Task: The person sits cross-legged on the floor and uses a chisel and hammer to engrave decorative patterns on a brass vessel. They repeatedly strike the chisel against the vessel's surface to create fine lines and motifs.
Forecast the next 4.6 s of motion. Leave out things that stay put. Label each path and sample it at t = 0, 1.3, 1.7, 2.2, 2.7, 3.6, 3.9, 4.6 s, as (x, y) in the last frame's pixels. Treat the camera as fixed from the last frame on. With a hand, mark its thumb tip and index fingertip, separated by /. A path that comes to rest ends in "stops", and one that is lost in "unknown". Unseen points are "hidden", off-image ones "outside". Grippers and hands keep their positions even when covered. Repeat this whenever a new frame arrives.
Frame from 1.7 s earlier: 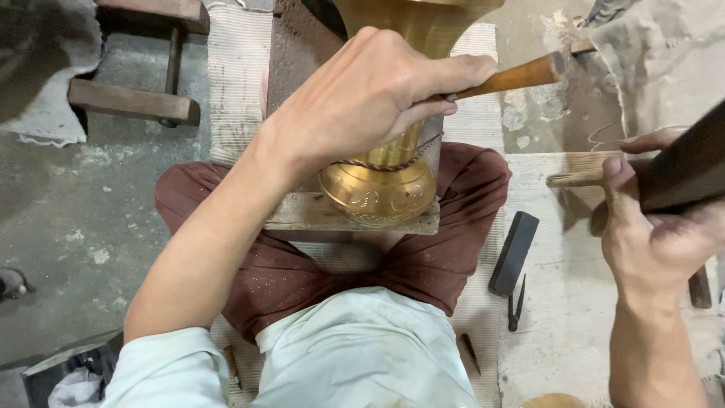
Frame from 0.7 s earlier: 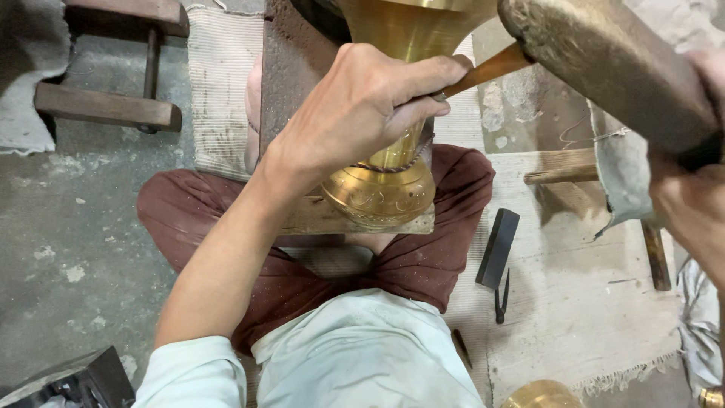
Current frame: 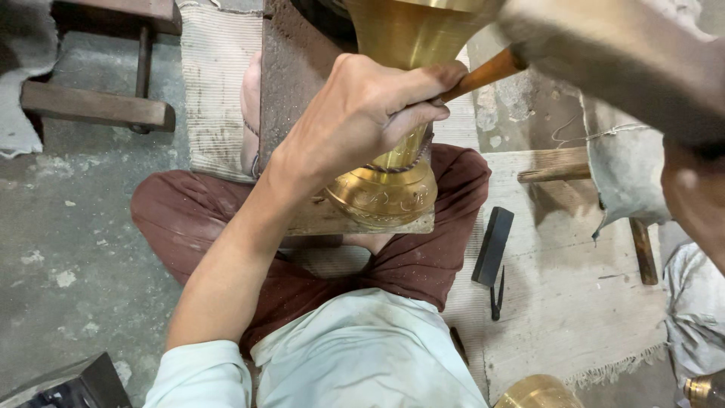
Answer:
chisel with orange wooden handle: (481, 75) (419, 72) (421, 71) (417, 78) (440, 96) (467, 28) (539, 109) (533, 142)
flat dark wooden mallet: (623, 62) (557, 47) (618, 45) (530, 45) (536, 60) (686, 128) (615, 192) (518, 205)
left hand: (446, 115)/(453, 78) (432, 88)/(428, 56) (433, 95)/(431, 85) (440, 96)/(433, 89) (451, 102)/(445, 89) (493, 69)/(495, 41) (498, 134)/(537, 93) (487, 119)/(526, 127)
right hand: (648, 117)/(652, 109) (654, 83)/(655, 56) (656, 88)/(655, 55) (661, 85)/(656, 48) (660, 94)/(658, 54) (607, 154)/(652, 141) (521, 187)/(562, 175) (486, 233)/(503, 226)

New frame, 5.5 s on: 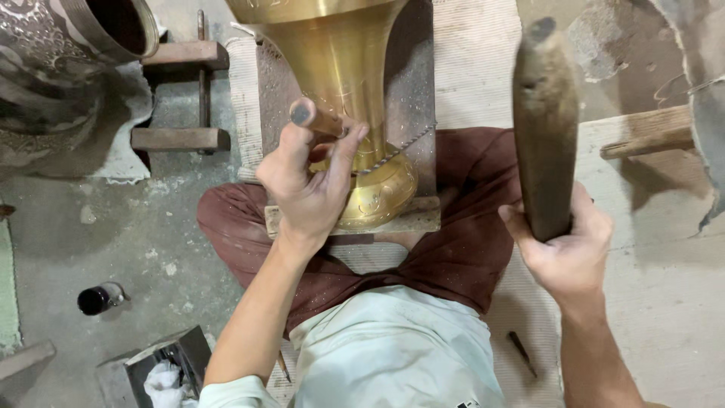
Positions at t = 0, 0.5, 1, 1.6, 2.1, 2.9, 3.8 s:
chisel with orange wooden handle: (324, 122) hidden hidden hidden hidden (387, 93) (465, 135)
flat dark wooden mallet: (546, 136) (454, 114) (417, 76) (401, 68) (348, 211) (679, 120) (579, 172)
left hand: (354, 129)/(331, 120) (352, 131)/(349, 125) (348, 129)/(340, 114) (357, 129)/(343, 127) (358, 160)/(349, 148) (392, 124)/(387, 74) (416, 141)/(457, 121)
right hand: (507, 206)/(532, 196) (589, 120)/(597, 78) (601, 117)/(602, 71) (604, 116)/(595, 64) (583, 145)/(584, 86) (584, 198)/(614, 182) (509, 232)/(531, 216)

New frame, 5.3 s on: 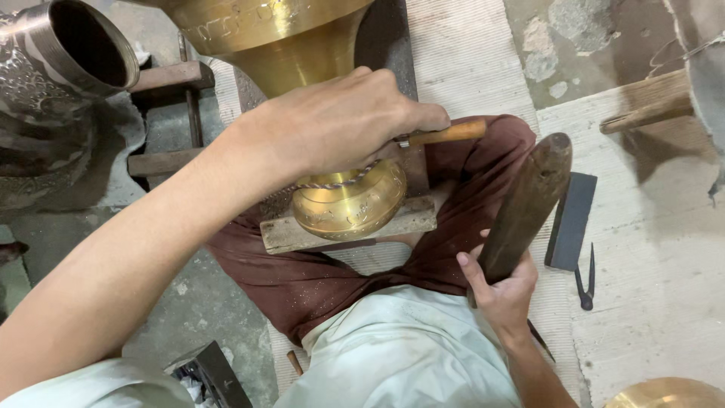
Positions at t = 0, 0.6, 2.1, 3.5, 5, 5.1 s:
chisel with orange wooden handle: (444, 134) (452, 140) hidden hidden (239, 135) (247, 118)
flat dark wooden mallet: (521, 213) (504, 185) (425, 149) (349, 165) (455, 66) (573, 76)
left hand: (385, 126)/(444, 120) (399, 128)/(452, 126) (343, 164)/(330, 167) (341, 182)/(336, 183) (302, 134)/(288, 126) (306, 129)/(290, 114)
right hand: (463, 252)/(483, 238) (483, 234)/(502, 219) (568, 131)/(563, 100) (553, 148)/(534, 87) (505, 144)/(524, 117) (461, 169)/(479, 148)

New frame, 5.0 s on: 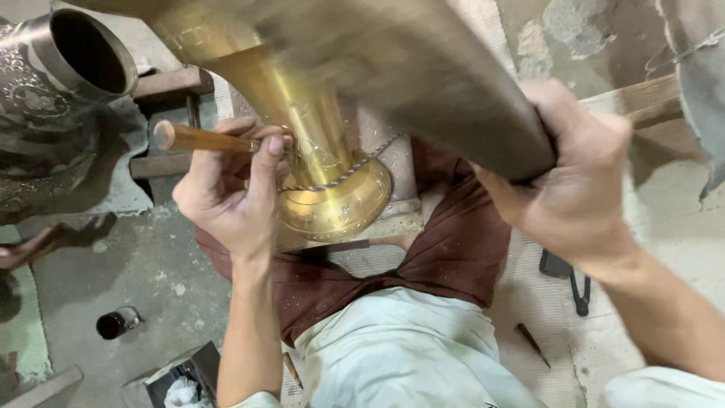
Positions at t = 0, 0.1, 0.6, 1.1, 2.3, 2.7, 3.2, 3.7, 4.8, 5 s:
chisel with orange wooden handle: (213, 141) (220, 124) (288, 138) (334, 158) (286, 156) (310, 177) (248, 144) (230, 148) (245, 133) (248, 131)
flat dark wooden mallet: (413, 74) (528, 83) (451, 139) (535, 156) (463, 154) (441, 186) (567, 131) (221, 105) (249, 132) (341, 87)
left hand: (275, 139)/(261, 131) (278, 135)/(261, 120) (288, 167)/(277, 122) (289, 160)/(316, 146) (282, 169)/(266, 144) (285, 170)/(307, 160) (264, 161)/(235, 131) (250, 159)/(228, 140) (251, 160)/(230, 151) (274, 162)/(248, 134)
right hand: (466, 149)/(480, 123) (427, 173)/(444, 153) (425, 198)/(438, 186) (488, 191)/(501, 162) (497, 209)/(485, 175) (486, 208)/(486, 181) (504, 168)/(504, 154) (339, 114)/(211, 59) (374, 139)/(264, 81) (424, 120)/(355, 66)

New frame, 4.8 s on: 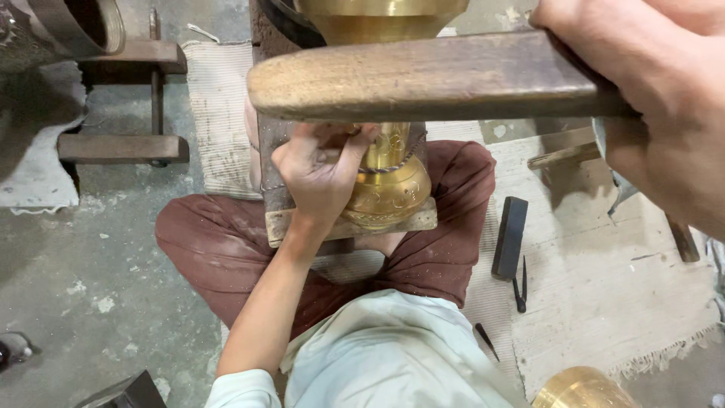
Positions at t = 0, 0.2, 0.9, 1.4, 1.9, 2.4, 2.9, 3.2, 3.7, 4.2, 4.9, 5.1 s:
chisel with orange wooden handle: (385, 91) (390, 89) (472, 125) (476, 145) (472, 154) (447, 129) (446, 144) (442, 146) (419, 124) (407, 124) (382, 116) (386, 122)
flat dark wooden mallet: (447, 79) (552, 51) (557, 150) (559, 180) (580, 216) (560, 209) (533, 182) (540, 176) (564, 133) (600, 113) (553, 103) (528, 98)
left hand: (366, 123)/(351, 110) (400, 125)/(397, 91) (417, 129)/(464, 117) (411, 133)/(472, 135) (404, 141)/(471, 144) (412, 148)/(443, 118) (391, 134)/(443, 130) (402, 140)/(434, 134) (382, 141)/(408, 110) (375, 142)/(397, 111) (376, 137)/(372, 111) (375, 140)/(380, 112)
right hand: (602, 90)/(551, 23) (612, 87)/(612, 29) (574, 195)/(596, 177) (562, 224)/(585, 203) (553, 231)/(568, 223) (539, 228)/(570, 214) (570, 201)/(587, 182) (581, 199)/(597, 174) (603, 191)/(624, 151) (609, 176)/(602, 134) (592, 151)/(590, 94) (613, 144)/(601, 97)

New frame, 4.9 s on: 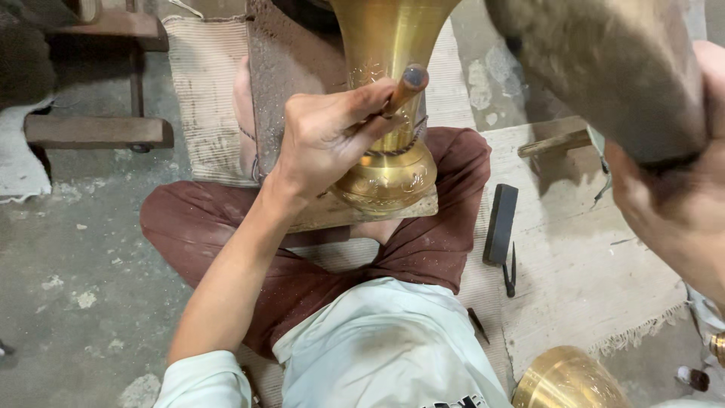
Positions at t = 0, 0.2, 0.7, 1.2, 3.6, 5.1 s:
chisel with orange wooden handle: (402, 93) (405, 100) (406, 108) (408, 119) (325, 116) (259, 401)
flat dark wooden mallet: (612, 74) (577, 71) (583, 75) (548, 103) (450, 251) (450, 251)
left hand: (395, 116)/(393, 87) (392, 120)/(400, 89) (396, 129)/(401, 104) (390, 131)/(403, 111) (330, 136)/(332, 130) (246, 389)/(233, 399)
right hand: (624, 130)/(634, 68) (645, 123)/(644, 72) (658, 98)/(644, 58) (644, 138)/(630, 84) unknown

